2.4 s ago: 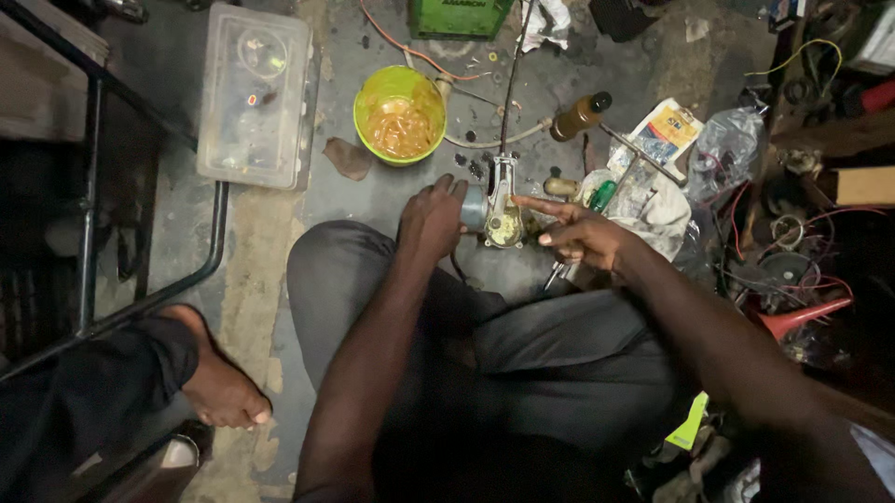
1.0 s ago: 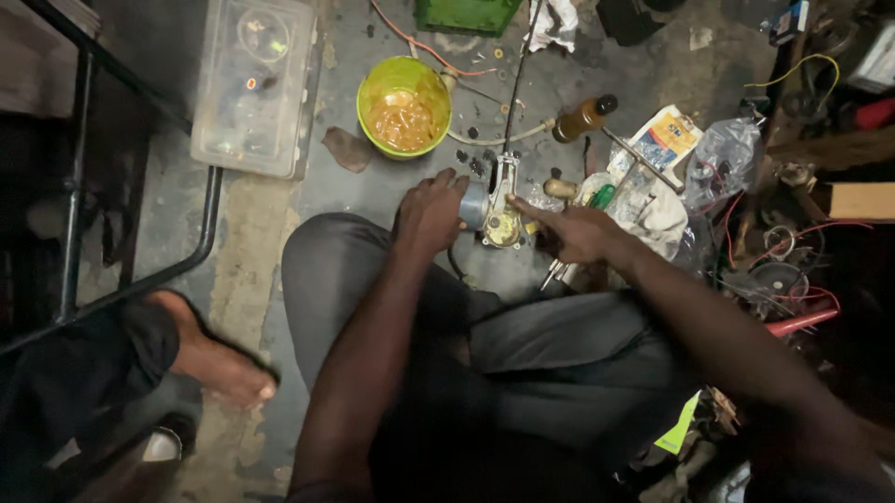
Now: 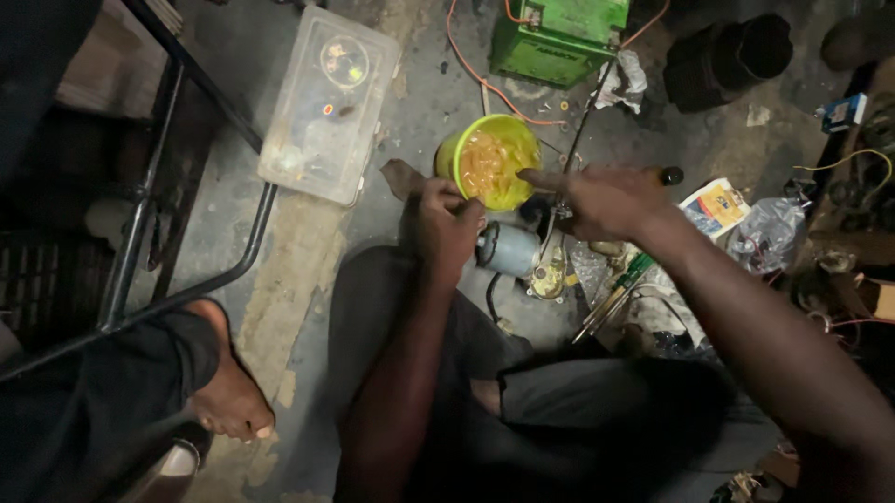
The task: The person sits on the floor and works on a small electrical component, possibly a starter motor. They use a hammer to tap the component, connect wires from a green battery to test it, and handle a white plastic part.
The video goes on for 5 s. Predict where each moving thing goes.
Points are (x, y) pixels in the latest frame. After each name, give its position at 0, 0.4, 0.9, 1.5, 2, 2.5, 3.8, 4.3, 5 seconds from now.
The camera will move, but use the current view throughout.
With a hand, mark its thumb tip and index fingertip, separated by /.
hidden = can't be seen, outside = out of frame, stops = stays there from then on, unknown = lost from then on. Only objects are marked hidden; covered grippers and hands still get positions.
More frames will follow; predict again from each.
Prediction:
lime green grease tub: (491, 162) (502, 169) (510, 170) (504, 168) (487, 147) (472, 150) stops
left hand: (478, 200)/(460, 186) (496, 209)/(474, 193) (500, 211)/(480, 191) (499, 205)/(478, 187) (471, 183)/(445, 173) (493, 280)/(519, 236) (493, 282)/(513, 228) (492, 283)/(513, 229) (487, 272)/(507, 236)
right hand: (561, 238)/(528, 181) (565, 239)/(526, 172) (538, 252)/(504, 212) (576, 216)/(539, 174) (623, 283)/(608, 235) (554, 328)/(557, 259) (532, 322)/(545, 258) (547, 312)/(555, 252) (556, 286)/(562, 226)

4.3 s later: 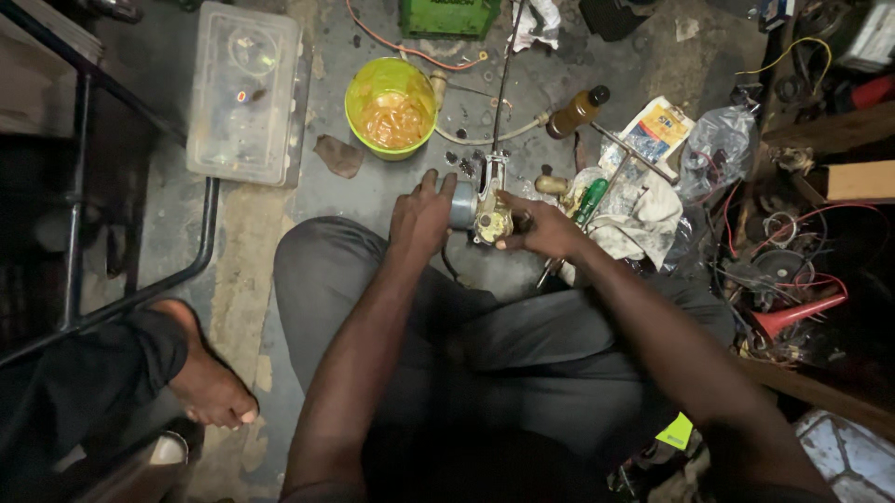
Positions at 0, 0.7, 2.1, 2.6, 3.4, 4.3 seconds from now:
left hand: (444, 233)/(450, 176) (437, 223)/(448, 184) (440, 217)/(451, 174) (440, 217)/(451, 176) (438, 214)/(449, 170) (442, 228)/(450, 170)
right hand: (500, 248)/(499, 192) (507, 224)/(505, 168) (518, 184)/(502, 169) (510, 216)/(498, 161) (527, 206)/(520, 158) (506, 235)/(496, 170)

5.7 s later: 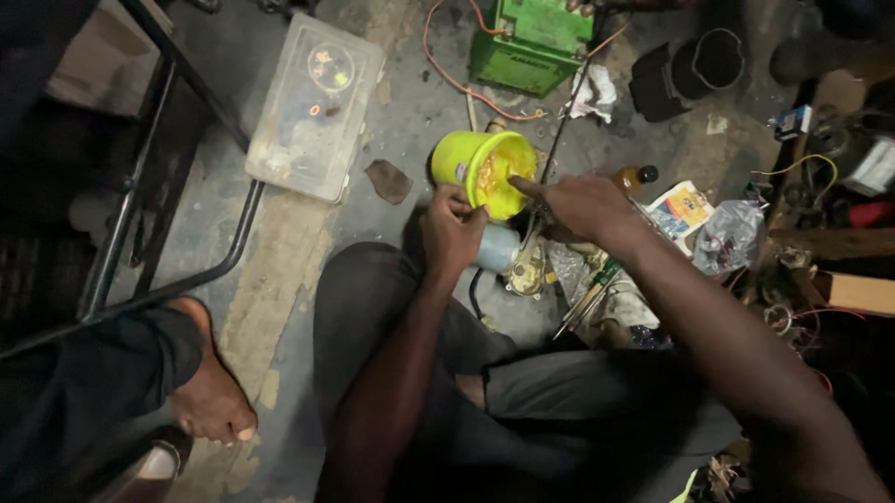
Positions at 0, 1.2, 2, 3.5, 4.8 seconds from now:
lime green grease tub: (487, 172) (482, 164) (452, 159) stops
left hand: (487, 206)/(466, 198) (485, 202)/(467, 194) (473, 278)/(491, 234) (470, 288)/(479, 238) (471, 286)/(478, 241)
right hand: (541, 230)/(508, 177) (547, 239)/(529, 206) (514, 332)/(529, 268) (488, 329)/(517, 326) (506, 321)/(530, 285)

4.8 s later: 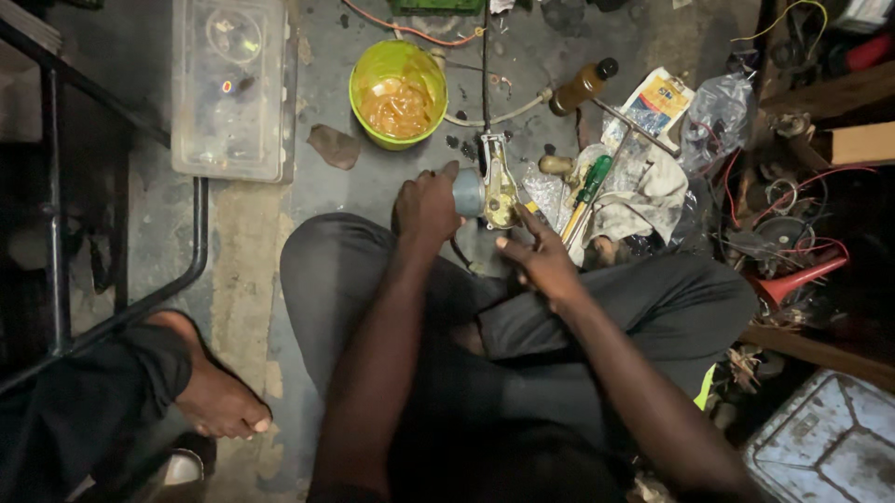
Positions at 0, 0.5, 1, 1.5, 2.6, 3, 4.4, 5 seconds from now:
left hand: (459, 221)/(453, 173) (456, 211)/(454, 169) (402, 138)/(389, 138) (418, 136)/(401, 136) (402, 135)/(388, 135) (461, 210)/(446, 168) (458, 213)/(447, 170) (413, 133)/(417, 149)
right hand: (498, 244)/(517, 204) (496, 267)/(512, 221) (473, 158)/(440, 96) (494, 118)/(452, 101) (544, 186)/(516, 137) (502, 205)/(499, 147) (487, 206)/(489, 153) (492, 140)/(456, 77)

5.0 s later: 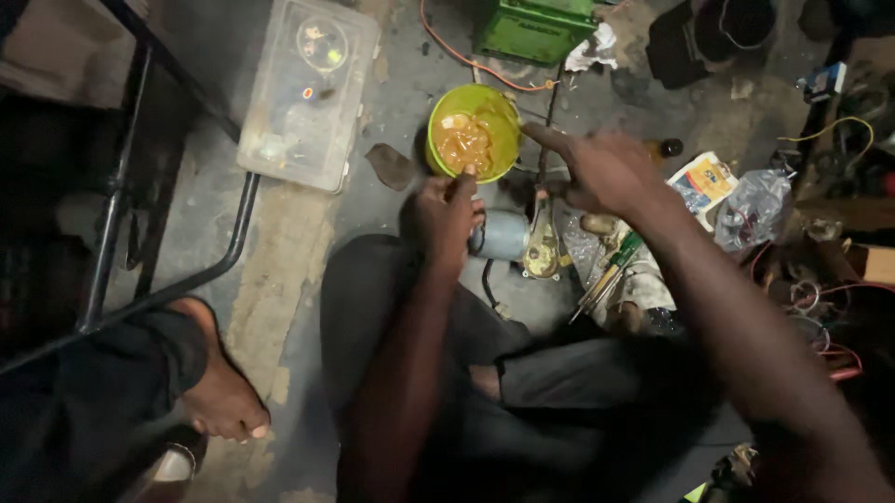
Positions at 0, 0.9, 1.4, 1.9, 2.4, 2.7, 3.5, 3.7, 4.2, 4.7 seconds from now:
left hand: (471, 169)/(468, 184) (470, 173)/(461, 183) (498, 255)/(496, 205) (492, 240)/(500, 206) (488, 238)/(499, 206) (488, 240)/(499, 207) (485, 239)/(499, 203) (486, 239)/(502, 206) (489, 247)/(501, 203) (489, 248)/(505, 198)
right hand: (552, 195)/(530, 128) (571, 219)/(544, 178) (546, 261)/(547, 194) (510, 256)/(550, 185) (559, 248)/(569, 229) (528, 270)/(531, 213) (544, 261)/(532, 220) (548, 269)/(542, 225) (570, 295)/(543, 223) (572, 296)/(534, 231)

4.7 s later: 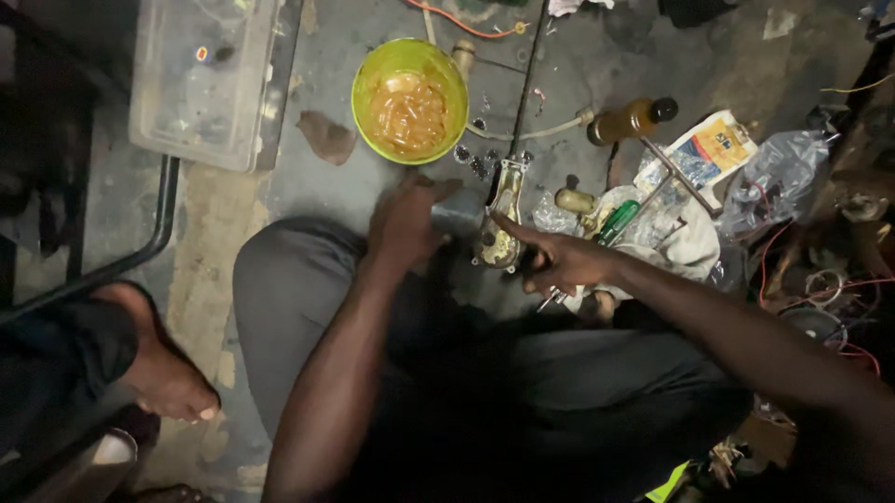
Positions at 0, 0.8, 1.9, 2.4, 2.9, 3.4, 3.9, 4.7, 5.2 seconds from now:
lime green grease tub: (408, 102) (408, 102) (440, 129) (421, 109) stops
left hand: (441, 235)/(458, 179) (458, 202)/(435, 170) (445, 174)/(424, 170) (429, 154)/(406, 165) (459, 215)/(432, 186) (448, 225)/(431, 191) (448, 226)/(428, 186) (448, 226)/(424, 180) (446, 228)/(427, 168)
right hand: (533, 291)/(500, 214) (504, 224)/(484, 146) (483, 220)/(464, 166) (500, 275)/(511, 211) (487, 277)/(506, 224) (482, 267)/(508, 204) (478, 265)/(503, 204) (467, 282)/(525, 270) (478, 280)/(494, 215)

